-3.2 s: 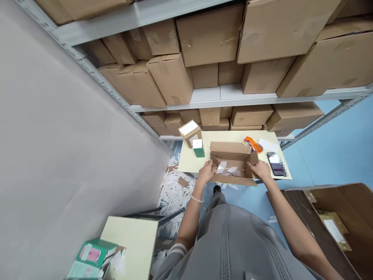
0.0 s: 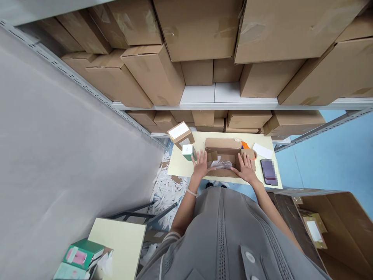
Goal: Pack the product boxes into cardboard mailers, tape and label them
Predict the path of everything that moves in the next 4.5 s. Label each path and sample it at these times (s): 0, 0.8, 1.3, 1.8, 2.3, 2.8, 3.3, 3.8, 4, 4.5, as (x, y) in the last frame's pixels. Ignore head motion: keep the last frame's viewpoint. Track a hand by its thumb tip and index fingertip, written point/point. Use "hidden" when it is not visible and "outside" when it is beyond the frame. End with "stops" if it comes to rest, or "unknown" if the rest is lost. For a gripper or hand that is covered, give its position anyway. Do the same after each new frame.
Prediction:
green and pink product box: (189, 152) (189, 152) (189, 152) (188, 153) (188, 148) (221, 145) (222, 154) (223, 159) stops
right hand: (232, 167)/(240, 155) (229, 167)/(238, 152) (205, 158)/(208, 139) (189, 157)/(183, 145) (192, 151)/(189, 137) (230, 148)/(236, 136) (236, 154)/(235, 153) (237, 156)/(236, 151) (240, 156)/(239, 148) (252, 155)/(251, 149)

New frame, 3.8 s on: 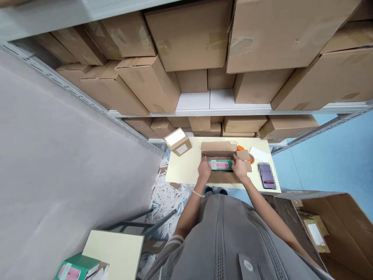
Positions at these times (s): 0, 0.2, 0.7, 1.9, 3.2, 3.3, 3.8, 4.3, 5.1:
left hand: (207, 164)/(207, 156) (206, 163)/(206, 155) (198, 165)/(196, 160) (203, 175)/(197, 162) (218, 148)/(218, 139) (219, 154)/(220, 145) (220, 171)/(222, 161) stops
right hand: (234, 162)/(233, 156) (237, 162)/(236, 153) (249, 161)/(247, 155) (239, 173)/(244, 161) (235, 163)/(242, 155) (235, 163)/(242, 155) (238, 163)/(242, 156) (241, 160)/(242, 159) (259, 148)/(255, 154)

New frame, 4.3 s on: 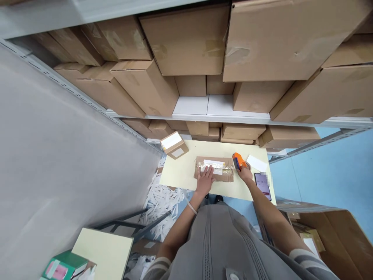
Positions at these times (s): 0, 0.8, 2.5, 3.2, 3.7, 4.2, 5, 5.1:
orange and blue tape dispenser: (240, 163) (244, 163) (221, 170) (221, 170) (221, 169) (213, 168) (210, 167) (210, 166)
left hand: (214, 179)/(216, 168) (214, 179)/(215, 168) (214, 163)/(215, 163) (214, 160)/(215, 162) (202, 159)/(200, 160) (188, 163)/(187, 165) unknown
right hand: (237, 168)/(238, 167) (255, 159)/(251, 164) (228, 159)/(237, 168) (227, 159)/(236, 167) (228, 158)/(236, 167) (221, 158)/(230, 166) stops

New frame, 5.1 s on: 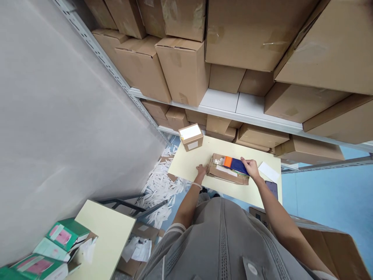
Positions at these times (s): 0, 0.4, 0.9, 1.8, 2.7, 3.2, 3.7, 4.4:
orange and blue tape dispenser: (235, 165) (234, 166) (240, 167) (265, 175) hidden hidden hidden (255, 181)
left hand: (208, 161)/(206, 161) (222, 176)/(220, 155) (217, 180)/(224, 156) (216, 179)/(224, 156) (217, 180)/(224, 156) (219, 181)/(224, 158) (241, 184)/(239, 167) (231, 179)/(232, 167)
right hand: (241, 158)/(248, 169) (239, 158)/(244, 169) (243, 158)/(247, 167) (268, 169)/(274, 175) unknown

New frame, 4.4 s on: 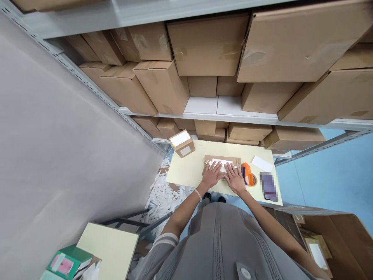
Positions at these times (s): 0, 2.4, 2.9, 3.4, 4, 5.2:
brown cardboard mailer box: (223, 168) hidden (214, 153) (220, 157) stops

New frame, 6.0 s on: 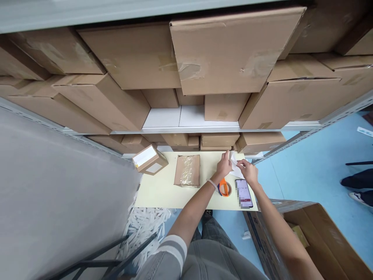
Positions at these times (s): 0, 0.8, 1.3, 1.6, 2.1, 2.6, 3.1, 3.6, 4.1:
white shipping label with yellow corner: (233, 159) (215, 151) (205, 145) (198, 141) (152, 157) (126, 169) (140, 176) (142, 198) (140, 206)
white shipping label sheet: (237, 170) (234, 171) (240, 171) (232, 182) stops
left hand: (231, 163)/(230, 151) (214, 148)/(216, 149) unknown
right hand: (238, 163)/(237, 165) (228, 157)/(227, 159) (239, 154)/(238, 156) (229, 156)/(230, 153) (181, 170)/(183, 167) (156, 182)/(161, 180) (151, 183)/(155, 179) (144, 200)/(147, 194) (144, 206)/(147, 199)

